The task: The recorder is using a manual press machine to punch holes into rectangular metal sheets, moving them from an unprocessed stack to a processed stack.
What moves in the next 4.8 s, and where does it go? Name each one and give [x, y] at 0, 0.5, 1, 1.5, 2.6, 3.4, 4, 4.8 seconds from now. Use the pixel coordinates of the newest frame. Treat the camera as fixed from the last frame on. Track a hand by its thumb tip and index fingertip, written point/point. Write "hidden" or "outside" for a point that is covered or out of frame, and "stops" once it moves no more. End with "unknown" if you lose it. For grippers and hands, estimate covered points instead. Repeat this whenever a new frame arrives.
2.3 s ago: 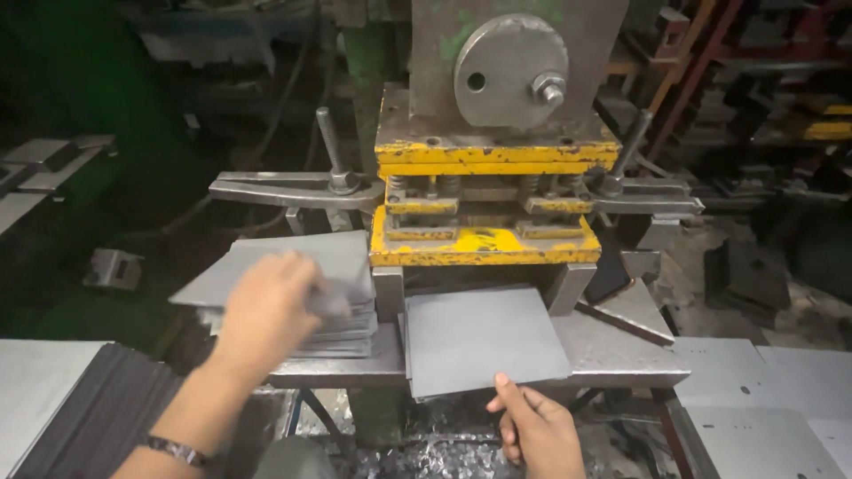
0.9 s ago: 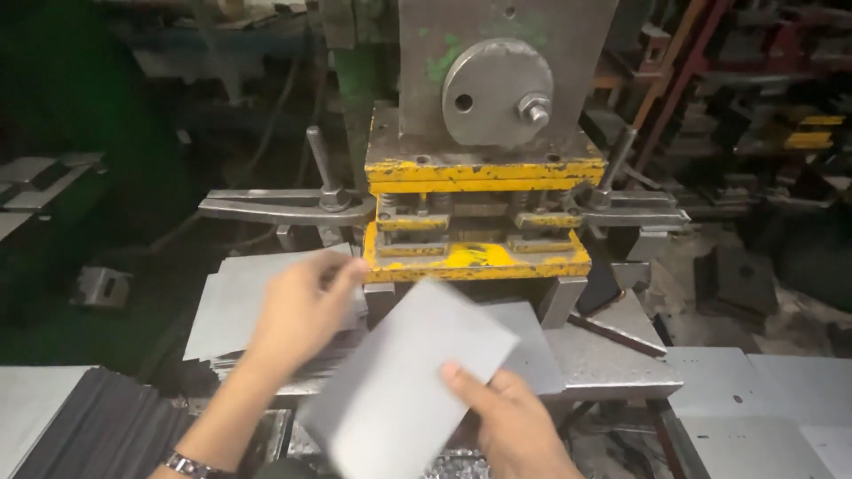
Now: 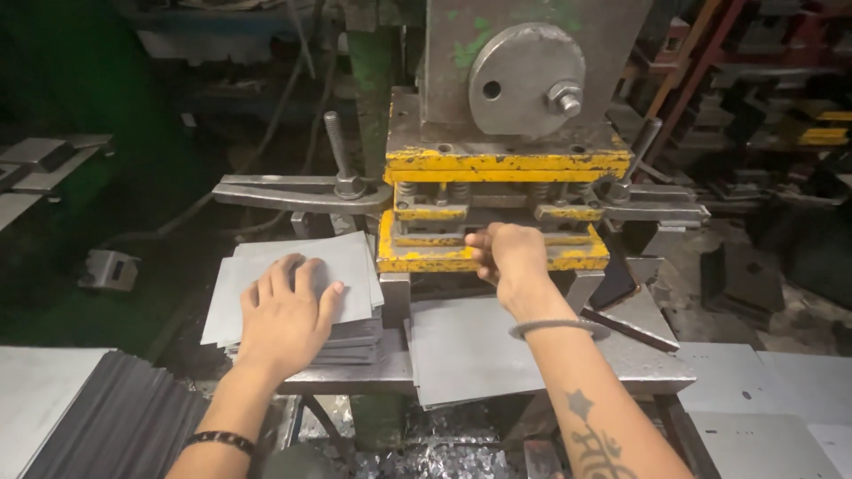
grey rectangular metal sheet: [466, 236] [475, 233] [475, 230] [475, 228] [489, 339] [467, 351] stops
grey rectangular metal sheet: [286, 290] [286, 290] [286, 290] [286, 290] [258, 234] [501, 276] [497, 230] [475, 232]
left hand: [337, 291]/[311, 260] [335, 293]/[309, 261] [334, 291]/[309, 260] [334, 288]/[309, 258] [283, 243]/[279, 223] [339, 289]/[304, 259] stops
right hand: [493, 228]/[481, 230] [491, 224]/[483, 233] [489, 229]/[479, 238] [489, 234]/[487, 237] [510, 379]/[499, 394] [520, 285]/[524, 294] [491, 240]/[480, 243] [487, 225]/[479, 233]

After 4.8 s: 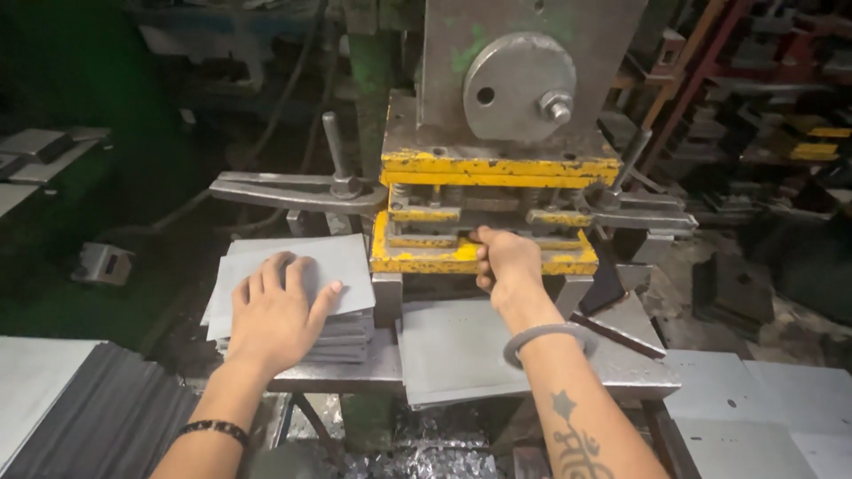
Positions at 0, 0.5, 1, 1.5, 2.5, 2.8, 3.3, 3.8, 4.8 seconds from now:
grey rectangular metal sheet: [471, 234] [472, 232] [472, 230] [491, 283] [464, 350] stops
grey rectangular metal sheet: [288, 285] [288, 285] [288, 285] [288, 285] [506, 279] [477, 244] [481, 236] [474, 237] [465, 237]
right hand: [484, 228]/[476, 235] [482, 229]/[471, 240] [487, 231]/[487, 234] [505, 335]/[505, 347] [534, 317]/[527, 320] [498, 251]/[492, 254] [502, 264]/[496, 261] [478, 240]/[467, 245] [476, 238]/[474, 246]

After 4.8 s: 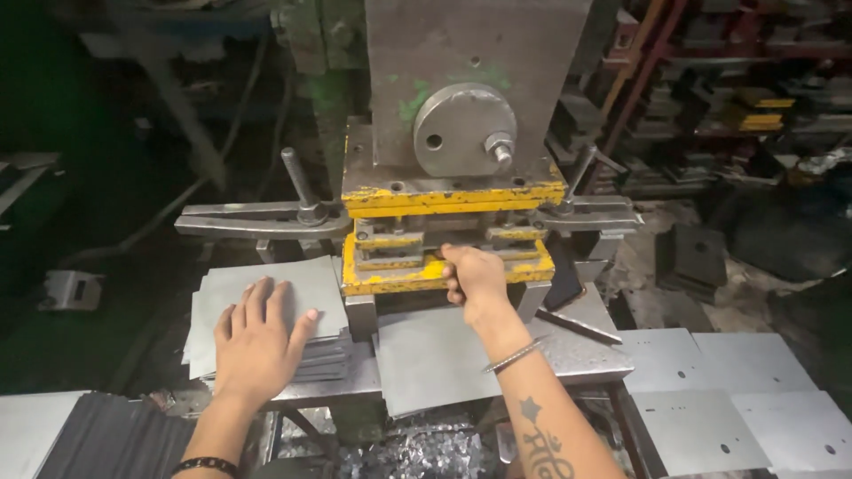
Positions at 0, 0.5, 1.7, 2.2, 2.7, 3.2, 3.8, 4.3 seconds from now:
grey rectangular metal sheet: [437, 251] [438, 250] [452, 271] [457, 359] [437, 362] stops
grey rectangular metal sheet: [266, 311] [266, 311] [266, 311] [301, 315] [404, 384] [458, 288] [438, 253] [438, 252]
left hand: [311, 317]/[278, 283] [310, 315]/[276, 281] [315, 324]/[275, 285] [296, 277]/[246, 291] [412, 322]/[382, 331] [321, 308]/[286, 276] [320, 317]/[282, 281] [317, 318]/[281, 279]
right hand: [448, 249]/[446, 257] [452, 248]/[442, 259] [458, 291]/[461, 299] [453, 401]/[447, 418] [418, 422]/[415, 392] [476, 313]/[468, 318] [451, 246]/[447, 250] [450, 247]/[444, 251]

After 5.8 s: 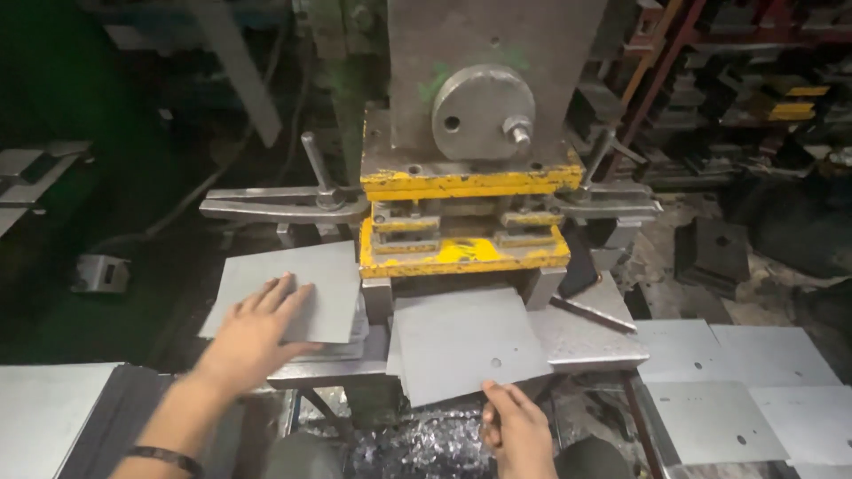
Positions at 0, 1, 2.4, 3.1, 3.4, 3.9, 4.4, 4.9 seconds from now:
grey rectangular metal sheet: [282, 295] [462, 263] hidden [437, 244] [453, 238] [471, 339] [449, 343] [449, 343]
grey rectangular metal sheet: hidden [286, 289] [286, 289] [286, 289] [286, 289] [282, 297] [285, 241] [273, 315]
left hand: [316, 347]/[306, 281] [332, 318]/[292, 269] [331, 318]/[291, 270] [333, 317]/[291, 270] [334, 318]/[293, 270] [298, 347]/[290, 286] [267, 260]/[255, 247] [296, 348]/[299, 314]
right hand: [488, 384]/[487, 396] [498, 282]/[492, 288] [464, 233]/[454, 246] [466, 221]/[470, 225] [467, 231]/[466, 238] [481, 375]/[477, 386] [452, 381]/[439, 401] [455, 395]/[444, 414]

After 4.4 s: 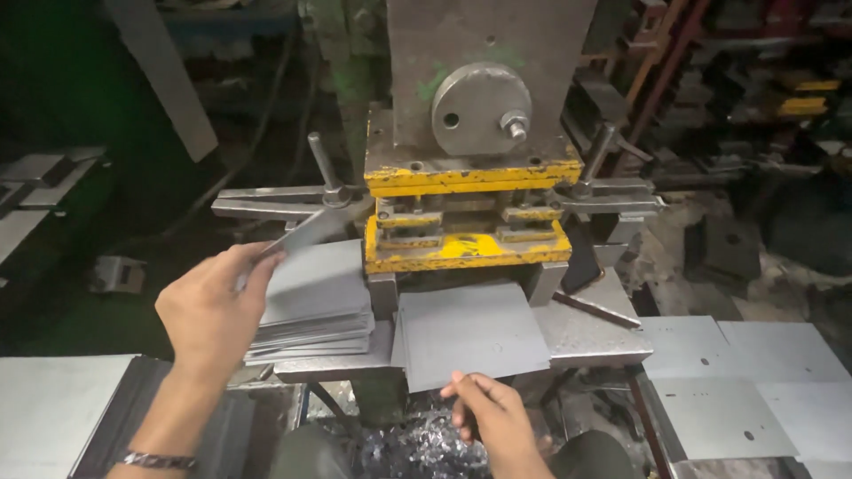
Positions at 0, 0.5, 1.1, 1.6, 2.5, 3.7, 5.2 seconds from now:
grey rectangular metal sheet: [296, 239] [284, 312] [430, 349] [460, 242] [454, 234] hidden [450, 329]
left hand: [279, 257]/[267, 245] [306, 344]/[309, 310] [359, 284]/[342, 268] [347, 311]/[308, 271] [345, 312]/[306, 271] [344, 311]/[303, 272] [327, 338]/[310, 279]
right hand: [460, 378]/[447, 398] [463, 393]/[452, 411] [463, 371]/[454, 368] [482, 260]/[476, 256] [475, 233]/[468, 237] [472, 235]/[463, 238] [483, 378]/[477, 407]

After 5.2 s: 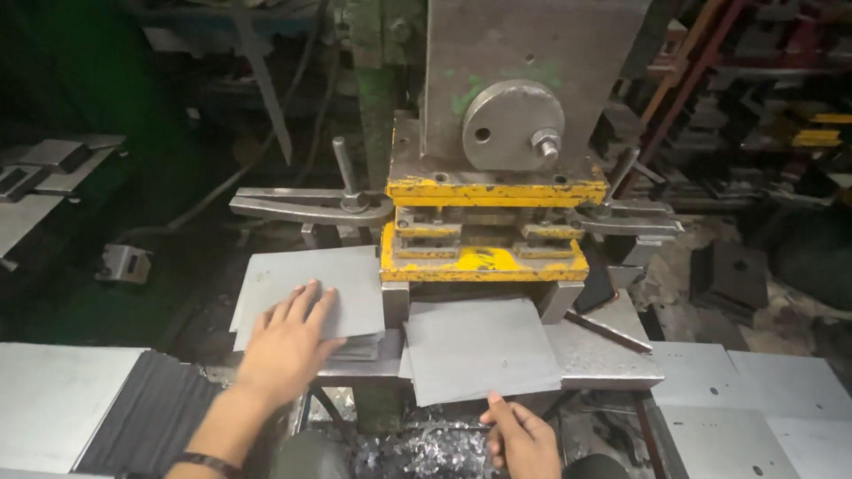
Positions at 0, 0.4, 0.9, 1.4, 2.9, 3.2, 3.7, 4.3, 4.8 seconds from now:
grey rectangular metal sheet: [310, 295] [329, 274] [412, 399] [466, 381] [470, 248] [472, 248] [471, 249] stops
grey rectangular metal sheet: hidden hidden [307, 285] [307, 285] [307, 285] [307, 285] [307, 285] [284, 292] [284, 325]
left hand: [342, 347]/[328, 286] [324, 296]/[324, 277] [411, 342]/[400, 341] [378, 287]/[351, 255] [384, 307]/[353, 268] [382, 307]/[352, 267] [354, 293]/[324, 262] [220, 313]/[230, 320] [203, 363]/[217, 366]
right hand: [494, 397]/[487, 425] [468, 417]/[460, 435] [431, 445]/[419, 436] [478, 420]/[470, 410] [481, 244]/[477, 249] [484, 241]/[475, 250] [482, 244]/[471, 253] stops

